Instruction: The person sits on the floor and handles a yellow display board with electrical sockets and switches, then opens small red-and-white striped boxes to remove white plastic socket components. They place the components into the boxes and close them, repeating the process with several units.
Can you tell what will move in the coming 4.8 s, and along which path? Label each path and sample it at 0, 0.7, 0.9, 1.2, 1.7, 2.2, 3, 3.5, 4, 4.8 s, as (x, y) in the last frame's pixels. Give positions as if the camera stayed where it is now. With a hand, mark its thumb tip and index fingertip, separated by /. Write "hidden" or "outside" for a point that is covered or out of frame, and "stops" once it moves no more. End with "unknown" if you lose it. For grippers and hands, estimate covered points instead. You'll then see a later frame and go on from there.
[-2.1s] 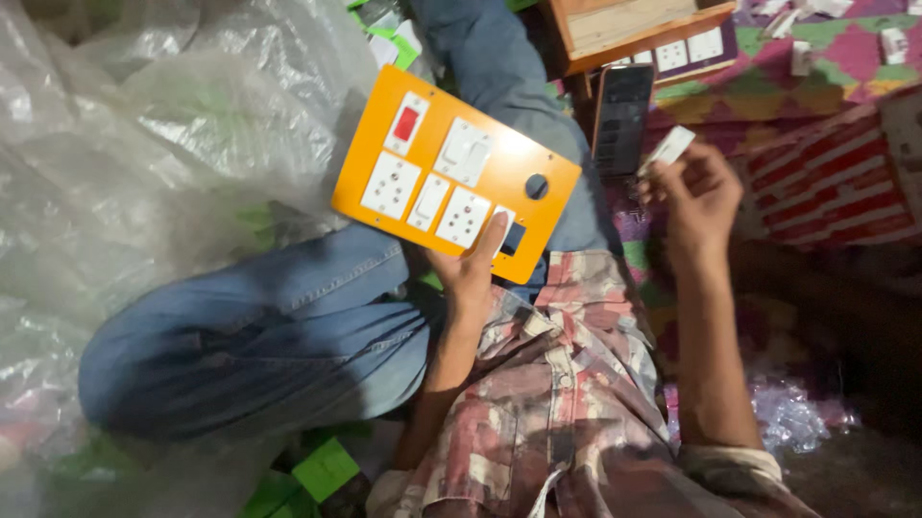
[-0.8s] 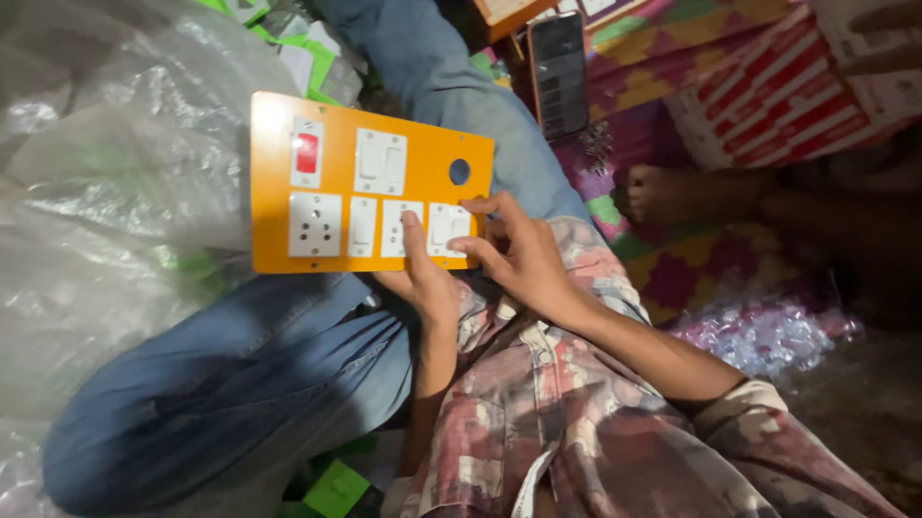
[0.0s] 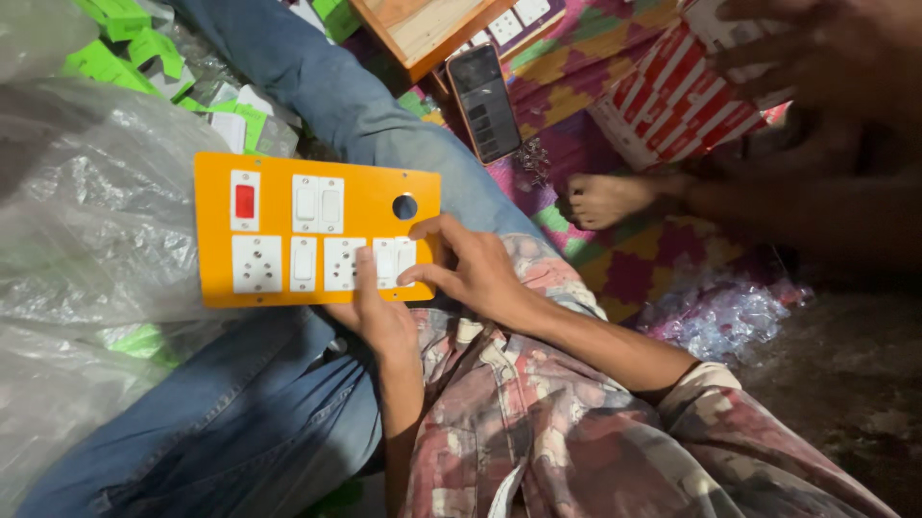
yellow switchboard panel: (317, 233) (331, 215) (334, 212) (334, 215) (338, 213) (340, 210) (349, 210) (342, 214) (348, 209) (352, 211)
white switch module: (406, 260) (414, 252) (415, 251) (417, 251) (421, 250) (423, 248) (431, 244) (431, 248) (434, 250) (426, 251)
left hand: (369, 253)/(331, 235) (401, 250)/(338, 225) (402, 249)/(340, 224) (406, 252)/(345, 223) (412, 251)/(352, 223) (414, 250)/(353, 220) (420, 249)/(371, 221) (425, 254)/(389, 229) (428, 255)/(396, 231) (420, 256)/(362, 223)
right hand: (404, 276)/(421, 231) (527, 163)/(527, 147) (535, 154)/(531, 149) (530, 162)/(529, 157) (535, 162)/(538, 155) (535, 160)/(536, 150) (538, 137)/(542, 132) (439, 223)/(435, 222) (445, 227)/(426, 224) (438, 251)/(415, 226)

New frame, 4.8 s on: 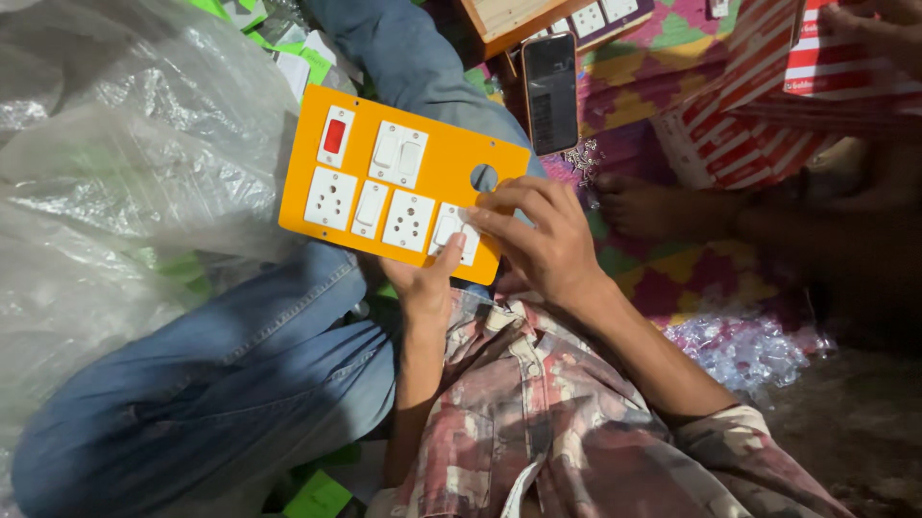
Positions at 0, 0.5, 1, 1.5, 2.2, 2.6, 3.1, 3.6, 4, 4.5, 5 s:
yellow switchboard panel: (403, 184) (407, 188) (417, 193) (421, 195) (440, 208) (478, 170) (459, 248) (448, 255) (456, 257) (454, 249) (448, 246)
white switch module: (468, 236) (466, 238) (468, 242) (466, 242) (493, 239) (563, 126) (503, 173) (477, 176) (479, 182) (453, 179) (446, 173)
left hand: (463, 240)/(409, 198) (458, 240)/(397, 197) (461, 243)/(401, 196) (460, 244)/(401, 197) (418, 285)/(403, 203) (335, 287)/(352, 291) (413, 251)/(451, 249) (399, 246)/(471, 230) (403, 250)/(482, 232) (403, 252)/(479, 222) (401, 254)/(462, 213)
right hand: (490, 238)/(475, 208) (510, 274)/(478, 216) (502, 265)/(485, 212) (499, 243)/(485, 213) (527, 228)/(516, 212) (584, 125)/(563, 147) (519, 162)/(516, 185) (487, 168)/(486, 167) (487, 170)/(488, 164) (544, 138)/(551, 138) (592, 156)/(601, 146)

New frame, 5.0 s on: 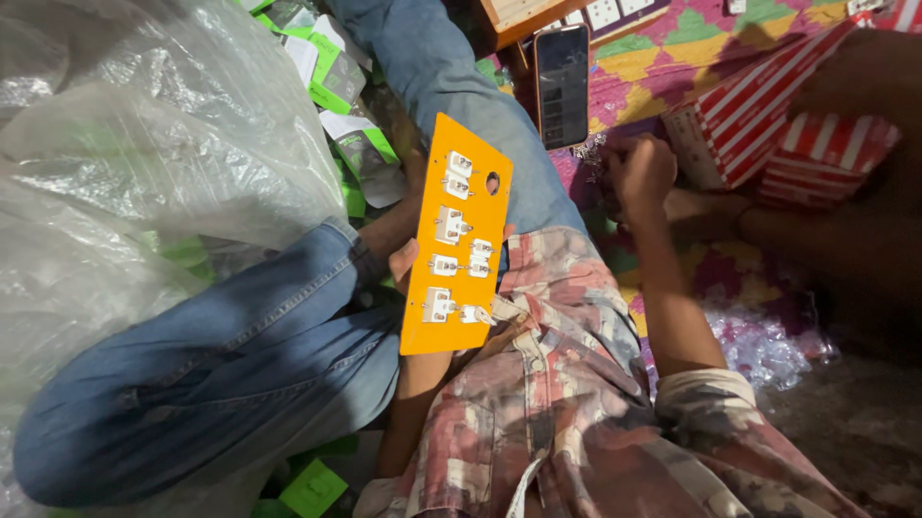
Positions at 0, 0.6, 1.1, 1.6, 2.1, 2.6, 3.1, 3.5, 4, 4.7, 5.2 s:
yellow switchboard panel: (458, 239) (461, 244) (460, 244) (462, 242) (464, 243) (445, 239) (448, 238) (451, 235) (483, 223) (455, 231) (466, 230)
left hand: (410, 245)/(473, 206) (418, 251)/(489, 228) (418, 248)/(471, 220) (422, 254)/(471, 226) (410, 265)/(459, 236) (401, 264)/(445, 231) (402, 264)/(444, 228) (405, 267)/(445, 227) (474, 244)/(416, 195) (443, 222)/(422, 214) (454, 220)/(435, 209)
right hand: (606, 154)/(615, 145) (544, 164)/(550, 164) (493, 187)/(492, 175) (492, 187)/(492, 175) (482, 191)/(492, 171) (466, 215)/(468, 178) (467, 221)/(479, 190) (474, 216)/(483, 165) (526, 202)/(509, 168) (583, 170)/(590, 160) (582, 176)/(583, 170)

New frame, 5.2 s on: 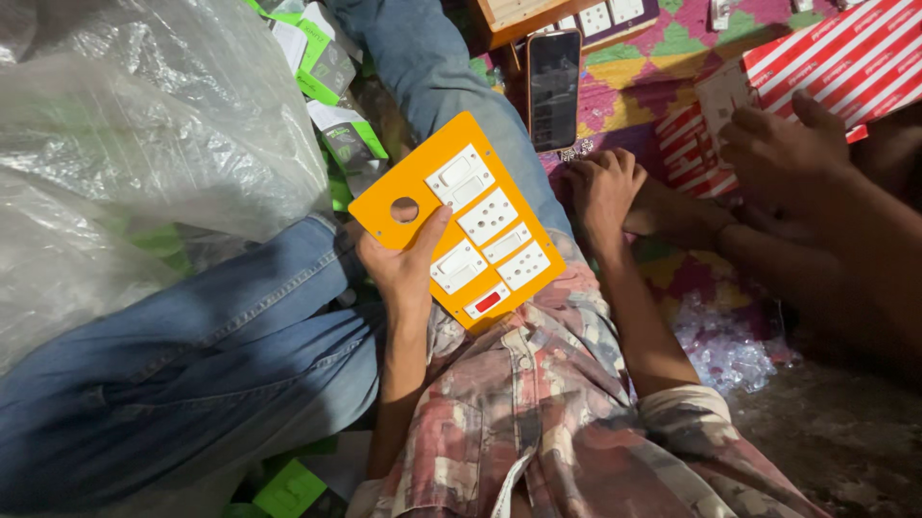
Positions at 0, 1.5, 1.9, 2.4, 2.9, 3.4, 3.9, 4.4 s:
yellow switchboard panel: (457, 223) (463, 233) (469, 234) (471, 233) (459, 243) (449, 284) (452, 309) (450, 318)
white switch module: (455, 170) (472, 183) (472, 177) (449, 176) (417, 195) (393, 237) (397, 259) (398, 267)
left hand: (445, 213)/(425, 201) (462, 226)/(436, 218) (463, 218)/(420, 201) (490, 198)/(420, 131) (416, 187)/(381, 159) (390, 237)/(362, 205) (396, 281)/(377, 236) (403, 292)/(382, 247)
right hand: (571, 173)/(572, 166) (493, 178)/(510, 163) (493, 165)/(501, 164) (493, 172)/(478, 145) (566, 142)/(554, 130) (591, 150)/(596, 138) (596, 143)/(608, 137) (508, 200)/(513, 196)

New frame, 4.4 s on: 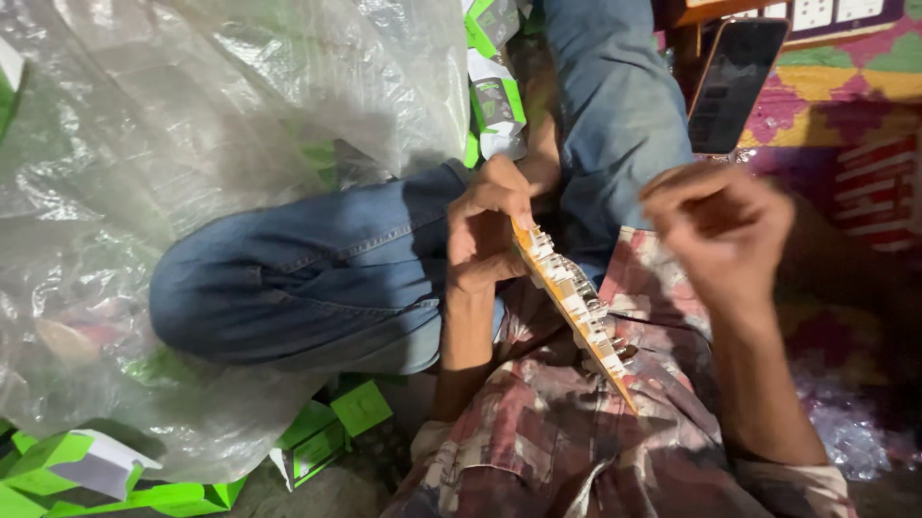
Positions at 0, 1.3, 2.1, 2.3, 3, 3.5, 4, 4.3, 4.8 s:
left hand: (533, 269)/(525, 219) (532, 274)/(524, 225) (531, 274)/(521, 224) (531, 275)/(523, 224) (540, 278)/(532, 230) (518, 261)/(506, 224) (510, 266)/(499, 227) (518, 273)/(506, 233) (522, 270)/(507, 227)
right hand: (660, 209)/(669, 207) (547, 251)/(560, 247) (549, 266)/(561, 251) (550, 264)/(561, 251) (556, 273)/(568, 242) (534, 262)/(537, 250) (561, 274)/(548, 264) (551, 273)/(554, 260) (561, 272)/(559, 259)

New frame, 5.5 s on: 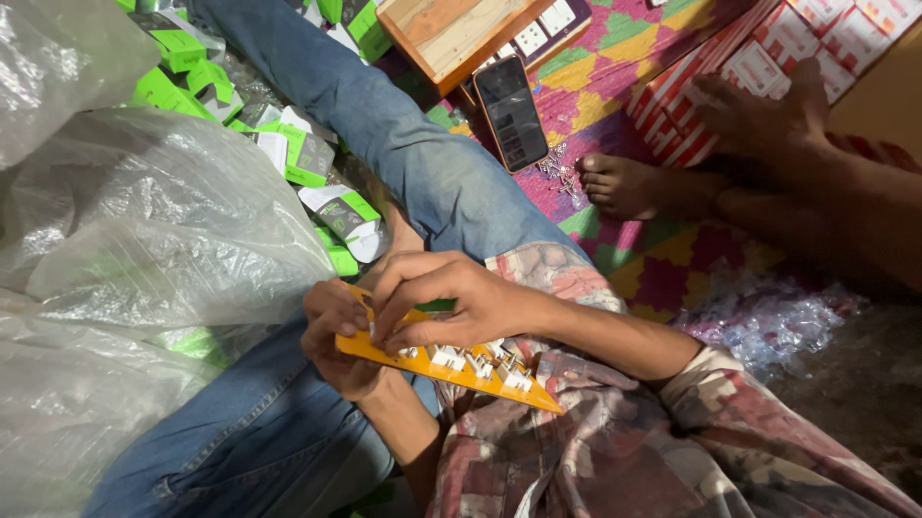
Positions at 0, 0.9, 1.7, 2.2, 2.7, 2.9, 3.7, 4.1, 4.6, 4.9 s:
left hand: (384, 355)/(354, 325) (392, 361)/(368, 326) (395, 351)/(368, 319) stops
right hand: (398, 347)/(386, 336) (406, 346)/(396, 336) (400, 343)/(400, 334) (407, 346)/(398, 336) (395, 341)/(400, 330) (395, 348)/(403, 332) (404, 346)/(398, 342) (407, 343)/(408, 337) stops

